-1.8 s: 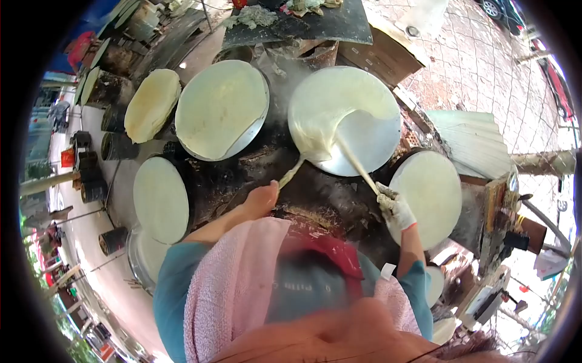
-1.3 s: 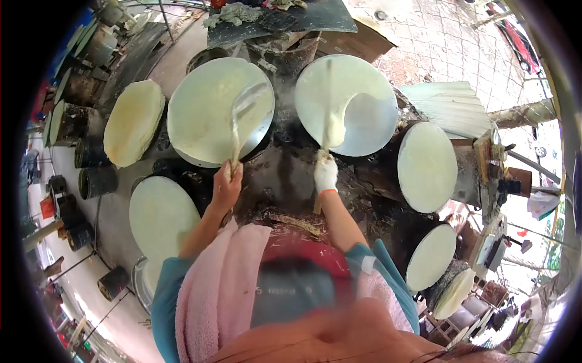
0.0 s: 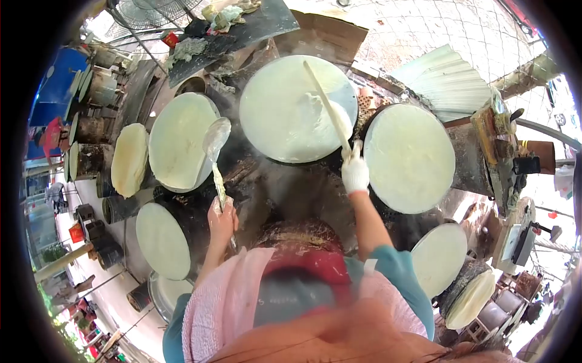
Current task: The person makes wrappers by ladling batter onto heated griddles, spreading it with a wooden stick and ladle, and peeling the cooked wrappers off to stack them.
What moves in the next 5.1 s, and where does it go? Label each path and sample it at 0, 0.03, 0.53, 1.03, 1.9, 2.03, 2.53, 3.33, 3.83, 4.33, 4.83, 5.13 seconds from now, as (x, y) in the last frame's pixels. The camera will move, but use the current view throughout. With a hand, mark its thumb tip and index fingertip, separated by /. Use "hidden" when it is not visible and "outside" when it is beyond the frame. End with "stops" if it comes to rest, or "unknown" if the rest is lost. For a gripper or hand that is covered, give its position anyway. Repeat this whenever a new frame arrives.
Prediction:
metal ladle: (216, 172) (217, 172) (213, 181) (238, 177) (274, 136) (275, 139) (196, 167) (151, 299) (160, 311) (158, 312) (152, 310) (159, 319)
long wooden stick: (331, 113) (331, 106) (344, 109) (335, 153) (323, 148) (297, 165) (317, 137) (145, 192) (71, 175) (103, 136) (124, 134) (121, 160)
thin round wrapper: (183, 142) (183, 142) (183, 142) (183, 142) (183, 142) (183, 142) (183, 142) (171, 145) (104, 162) (107, 170) (128, 164) (130, 158)
left hand: (229, 199)/(232, 203) (229, 198)/(232, 203) (228, 205)/(230, 210) (251, 201)/(253, 208) (283, 142)/(283, 145) (285, 141)/(284, 145) (192, 178)/(196, 180) (155, 305)/(156, 302) (166, 317)/(165, 311) (165, 318)/(161, 312) (159, 317)/(155, 311) (164, 321)/(165, 319)
right hand: (347, 154)/(359, 142) (349, 145)/(362, 134) (343, 150)/(345, 144) (343, 176)/(338, 174) (314, 179)/(311, 178) (302, 182)/(302, 183) (333, 166)/(333, 159) (163, 188)/(158, 178) (77, 179)/(75, 172) (104, 148)/(106, 147) (128, 145)/(135, 141) (125, 171)/(128, 161)

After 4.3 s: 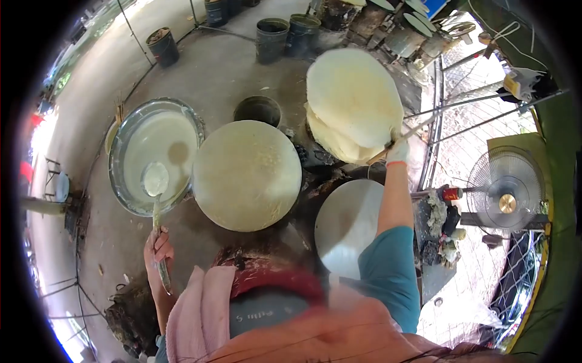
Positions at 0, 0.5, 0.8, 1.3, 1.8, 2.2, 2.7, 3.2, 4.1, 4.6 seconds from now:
metal ladle: (156, 213) (157, 206) (138, 188) (169, 148) (157, 205) (107, 227) (81, 190) (210, 253) (379, 227) (348, 199)
long wooden stick: (409, 134) (390, 143) (373, 162) (216, 206) (175, 239) (160, 259) (223, 254) (294, 299) (372, 270) (381, 248)
thin round wrapper: (355, 98) (346, 121) stops
left hand: (152, 231)/(161, 229) (150, 223)/(161, 221) (137, 199)/(142, 204) (162, 166)/(162, 165) (156, 212)/(159, 219) (106, 228)/(109, 236) (86, 200)/(90, 209) (199, 250)/(200, 262) (368, 240)/(366, 232) (335, 215)/(333, 209)
right hand: (393, 127)/(393, 131) (376, 147)/(375, 151) (357, 163)/(366, 165) (198, 245)/(209, 238) (176, 272)/(186, 268) (177, 303)/(181, 291) (213, 300)/(223, 293) (263, 323)/(274, 319) (354, 285)/(352, 280) (363, 273)/(360, 272)

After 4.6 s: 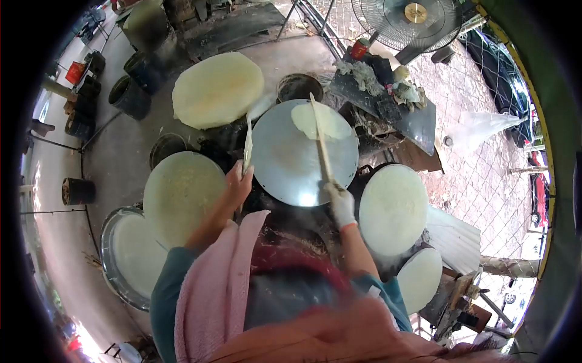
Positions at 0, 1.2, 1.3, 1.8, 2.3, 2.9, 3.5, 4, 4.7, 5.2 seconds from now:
metal ladle: (248, 145) (231, 184) (232, 186) (233, 195) (238, 173) (279, 215) (205, 210) (231, 220) (265, 218) (258, 214)
long wooden stick: (323, 150) (337, 149) (326, 138) (317, 151) (319, 161) (340, 183) (289, 177) (326, 175) (338, 169) (330, 146)
left hand: (251, 167)/(247, 164) (241, 212)/(240, 212) (244, 214)/(243, 217) (245, 219)/(242, 222) (246, 192)/(238, 195) (272, 235)/(269, 236) (213, 244)/(212, 236) (241, 243)/(242, 244) (276, 241)/(276, 244) (271, 242)/(268, 242)
right hand: (330, 184)/(328, 186) (354, 164)/(350, 160) (353, 161)/(349, 158) (349, 165)/(347, 168) (361, 168)/(353, 164) (368, 199)/(361, 190) (283, 207)/(284, 212) (333, 206)/(334, 210) (352, 207)/(361, 195) (345, 184)/(352, 169)

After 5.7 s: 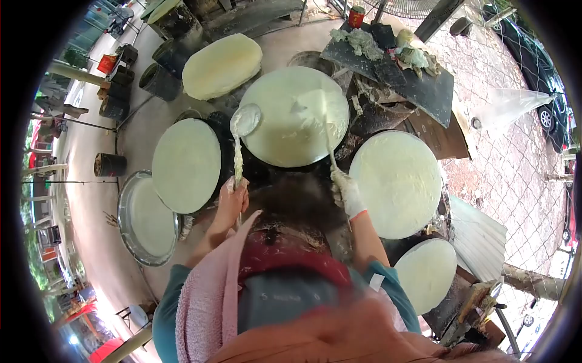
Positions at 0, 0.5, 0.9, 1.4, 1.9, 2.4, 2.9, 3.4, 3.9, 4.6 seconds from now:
metal ladle: (238, 159) (275, 98) (256, 131) (221, 110) (333, 265) outside (404, 362) outside outside outside
long wooden stick: (331, 150) (324, 151) (306, 149) (269, 155) (367, 294) (371, 343) outside outside outside outside
thin round wrapper: hidden (372, 352) (372, 352) (372, 352) (372, 352) (367, 358) outside outside outside outside
left hand: (245, 179)/(245, 188) (278, 104)/(273, 112) (261, 136)/(260, 141) (214, 121)/(222, 125) (312, 260)/(313, 273) outside (401, 362)/(392, 362) outside outside outside
right hand: (336, 173)/(332, 173) (336, 185)/(335, 180) (297, 180)/(298, 175) (277, 189)/(281, 183) (330, 311)/(340, 309) (356, 347)/(365, 350) outside outside outside outside

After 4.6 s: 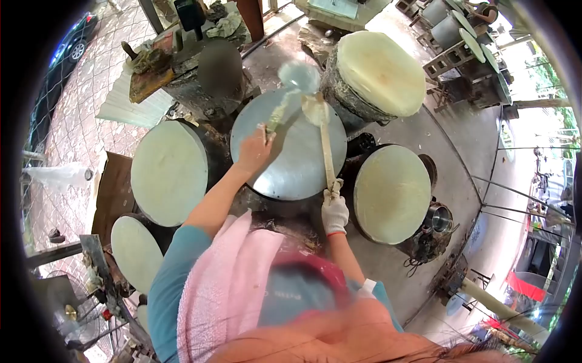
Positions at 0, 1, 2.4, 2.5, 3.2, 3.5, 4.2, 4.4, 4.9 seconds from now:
metal ladle: (278, 113) (211, 180) (212, 191) (213, 179) (259, 216) (184, 211) (187, 238) (202, 244) (218, 246)
long wooden stick: (326, 154) (298, 147) (299, 148) (299, 158) (322, 183) (237, 180) (304, 174) (289, 203) (322, 175)
left hand: (273, 135)/(264, 126) (221, 204)/(222, 206) (223, 207)/(219, 211) (224, 195)/(218, 198) (255, 239)/(250, 239) (195, 234)/(197, 234) (203, 252)/(204, 255) (218, 257)/(221, 260) (235, 257)/(239, 259)
right hand: (327, 193)/(335, 185) (318, 171)/(315, 164) (330, 158)/(325, 156) (337, 165)/(332, 161) (342, 208)/(336, 203) (241, 197)/(240, 204) (308, 201)/(310, 204) (300, 218)/(305, 219) (338, 202)/(341, 204)

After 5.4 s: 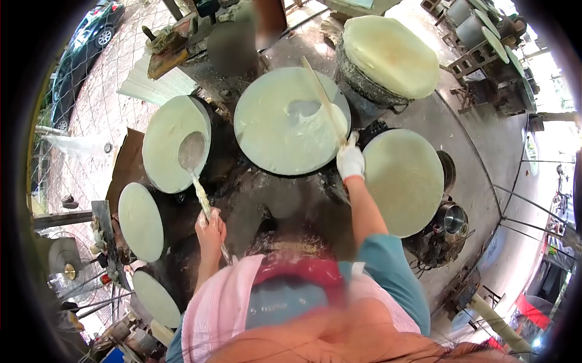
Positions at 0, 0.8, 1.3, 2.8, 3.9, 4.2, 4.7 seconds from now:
metal ladle: (201, 193) (206, 176) (222, 179) (212, 142) (277, 154) (256, 158) (235, 194)
long wooden stick: (328, 109) (338, 158) (329, 156) (283, 177) (343, 260) (355, 215) (361, 191)
left hand: (215, 209)/(218, 213) (217, 199)/(217, 205) (233, 198)/(233, 206) (199, 150)/(208, 158) (260, 156)/(270, 168) (240, 165)/(249, 174) (220, 210)/(235, 214)
right hand: (340, 145)/(352, 133) (339, 176)/(336, 176) (338, 179)/(336, 173) (294, 212)/(295, 205) (323, 294)/(335, 292) (339, 252)/(359, 246) (383, 217)/(390, 200)

